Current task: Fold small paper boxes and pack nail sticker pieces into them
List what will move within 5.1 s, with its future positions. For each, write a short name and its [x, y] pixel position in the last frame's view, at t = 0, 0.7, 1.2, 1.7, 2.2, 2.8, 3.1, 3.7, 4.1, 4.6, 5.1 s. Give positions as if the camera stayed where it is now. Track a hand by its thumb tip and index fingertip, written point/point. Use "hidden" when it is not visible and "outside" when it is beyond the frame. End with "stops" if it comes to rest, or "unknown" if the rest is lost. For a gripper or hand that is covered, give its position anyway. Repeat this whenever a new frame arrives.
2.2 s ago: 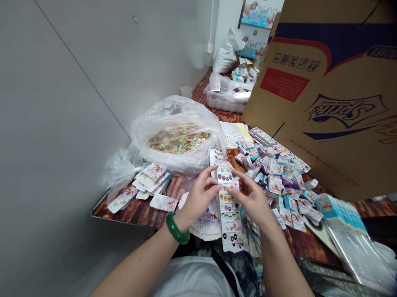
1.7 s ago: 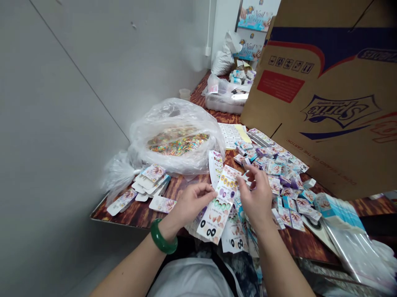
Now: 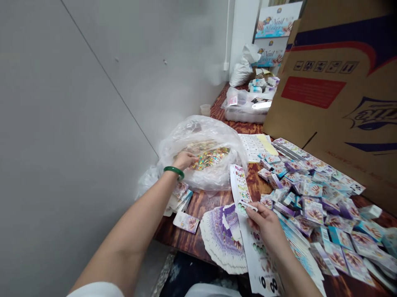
nail sticker strip: [249, 206] [232, 219] [244, 216] [237, 216] [236, 222] [232, 223] hidden hidden hidden hidden hidden
small purple paper box: [186, 222] [186, 222] [187, 223] [220, 223] [228, 230] [227, 234] [229, 234] [228, 232] [235, 227] [229, 225] [223, 233]
left hand: [203, 159]/[201, 161] [226, 209]/[230, 211] [185, 229]/[197, 213] [217, 230]/[211, 206] [214, 212]/[218, 213] stops
right hand: [245, 207]/[244, 209] [229, 222]/[227, 216] [241, 216]/[240, 214] [235, 217]/[236, 212] [232, 223]/[236, 228] [228, 227]/[227, 226] [230, 222]/[232, 230] [229, 223]/[233, 220] [237, 222]/[244, 235] [233, 220]/[231, 221] [231, 220]/[230, 219]

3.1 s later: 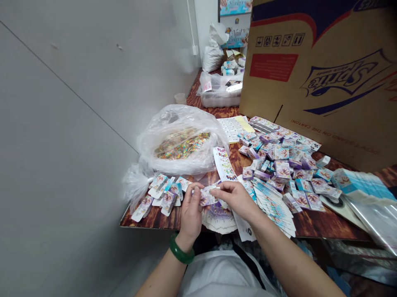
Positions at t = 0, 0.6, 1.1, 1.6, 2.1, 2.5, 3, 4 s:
small purple paper box: [208, 196] [208, 196] [215, 192] [211, 192] [207, 199] [212, 193] [216, 198] hidden
right hand: [212, 191]/[215, 197] [213, 193]/[216, 190] [220, 191]/[226, 199] [216, 191]/[215, 191] [215, 191]/[214, 191] [216, 189]/[218, 191] [222, 190]/[217, 186] [226, 184]/[236, 179]

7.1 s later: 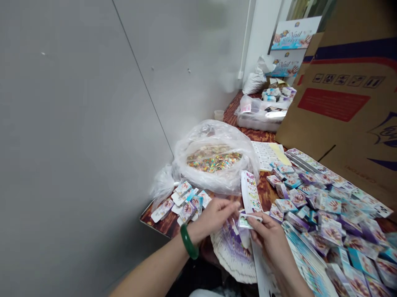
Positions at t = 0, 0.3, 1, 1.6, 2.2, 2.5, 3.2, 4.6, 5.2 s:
nail sticker strip: [248, 220] [249, 221] [249, 210] [268, 223] [265, 215] [257, 218] [252, 220] hidden hidden
small blue paper box: [205, 199] [205, 199] [210, 203] [214, 207] [238, 219] [245, 230] [246, 231] [251, 227] [245, 231]
left hand: [237, 200]/[235, 211] [213, 167]/[212, 167] [247, 207]/[242, 205] [210, 210]/[222, 201] [238, 212]/[240, 207] [246, 219]/[247, 219] [247, 221]/[249, 218] [250, 226]/[249, 222] [248, 221]/[247, 213]
right hand: [247, 216]/[245, 217] [248, 216]/[246, 220] [248, 207]/[242, 205] [262, 221]/[262, 227] [263, 216]/[261, 213] [252, 220]/[251, 215] [254, 224]/[249, 222] [252, 228]/[255, 227] [250, 220]/[250, 223]

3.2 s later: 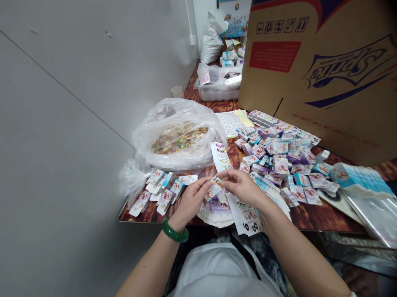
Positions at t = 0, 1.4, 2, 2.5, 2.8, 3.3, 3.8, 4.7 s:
nail sticker strip: hidden hidden hidden hidden hidden [235, 188] [228, 180] [228, 192]
left hand: [213, 183]/[217, 180] [216, 185]/[216, 183] [213, 183]/[215, 177] [213, 185]/[216, 177] [214, 181]/[217, 178] [209, 177]/[212, 177] [212, 179]/[214, 179] [222, 180]/[219, 186]
right hand: [219, 184]/[216, 183] [218, 187]/[221, 185] [214, 181]/[216, 183] [216, 184]/[214, 187] [220, 186]/[215, 181] [235, 171]/[241, 169] [224, 181]/[233, 171] [225, 186]/[228, 172]

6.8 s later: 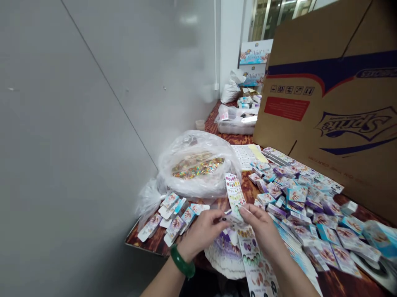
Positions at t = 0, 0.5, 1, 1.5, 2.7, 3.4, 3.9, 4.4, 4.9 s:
nail sticker strip: [235, 216] [232, 212] [240, 212] [234, 207] [224, 207] [242, 210] [239, 208] [238, 212] [233, 215]
small blue paper box: [192, 213] [192, 213] [192, 213] [192, 213] hidden [205, 202] [224, 216] [226, 220] [226, 222]
small colorful packet: hidden hidden hidden [191, 175] [222, 206] hidden hidden hidden hidden
left hand: [231, 224]/[231, 225] [231, 210]/[230, 217] [191, 171]/[190, 169] [194, 174]/[191, 175] [224, 205]/[221, 199] [206, 208]/[210, 199] [223, 213]/[225, 211] [225, 215]/[230, 213] [227, 216]/[232, 212]
right hand: [239, 209]/[237, 216] [230, 207]/[230, 212] [237, 208]/[239, 212] [230, 205]/[232, 207] [225, 208]/[221, 204] [241, 208]/[240, 208] [239, 207]/[240, 204] [235, 214]/[234, 209] [235, 217]/[235, 212]

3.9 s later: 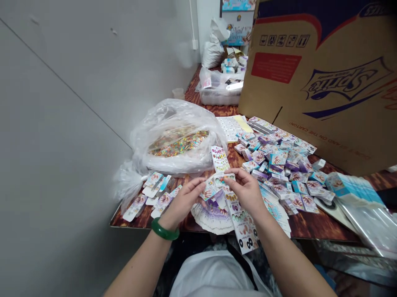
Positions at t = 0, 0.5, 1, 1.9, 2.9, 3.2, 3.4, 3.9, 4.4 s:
nail sticker strip: [225, 178] [224, 181] [219, 185] hidden hidden hidden hidden hidden hidden
small blue paper box: [210, 187] [213, 191] [213, 193] [219, 192] [213, 196] [212, 194] [211, 196] [243, 169] [233, 157]
left hand: [208, 184]/[211, 183] [211, 186]/[216, 184] [213, 187]/[219, 182] [215, 191]/[220, 188] [215, 190]/[215, 184] [214, 193]/[215, 184] [213, 190]/[215, 184] [219, 187]/[218, 180] [215, 187]/[215, 185]
right hand: [224, 177]/[226, 174] [221, 184]/[221, 179] [221, 186]/[221, 182] [222, 191]/[222, 193] [215, 188]/[216, 188] [215, 187]/[215, 189] [216, 194]/[210, 190] [248, 166]/[246, 158] [224, 184]/[233, 180]

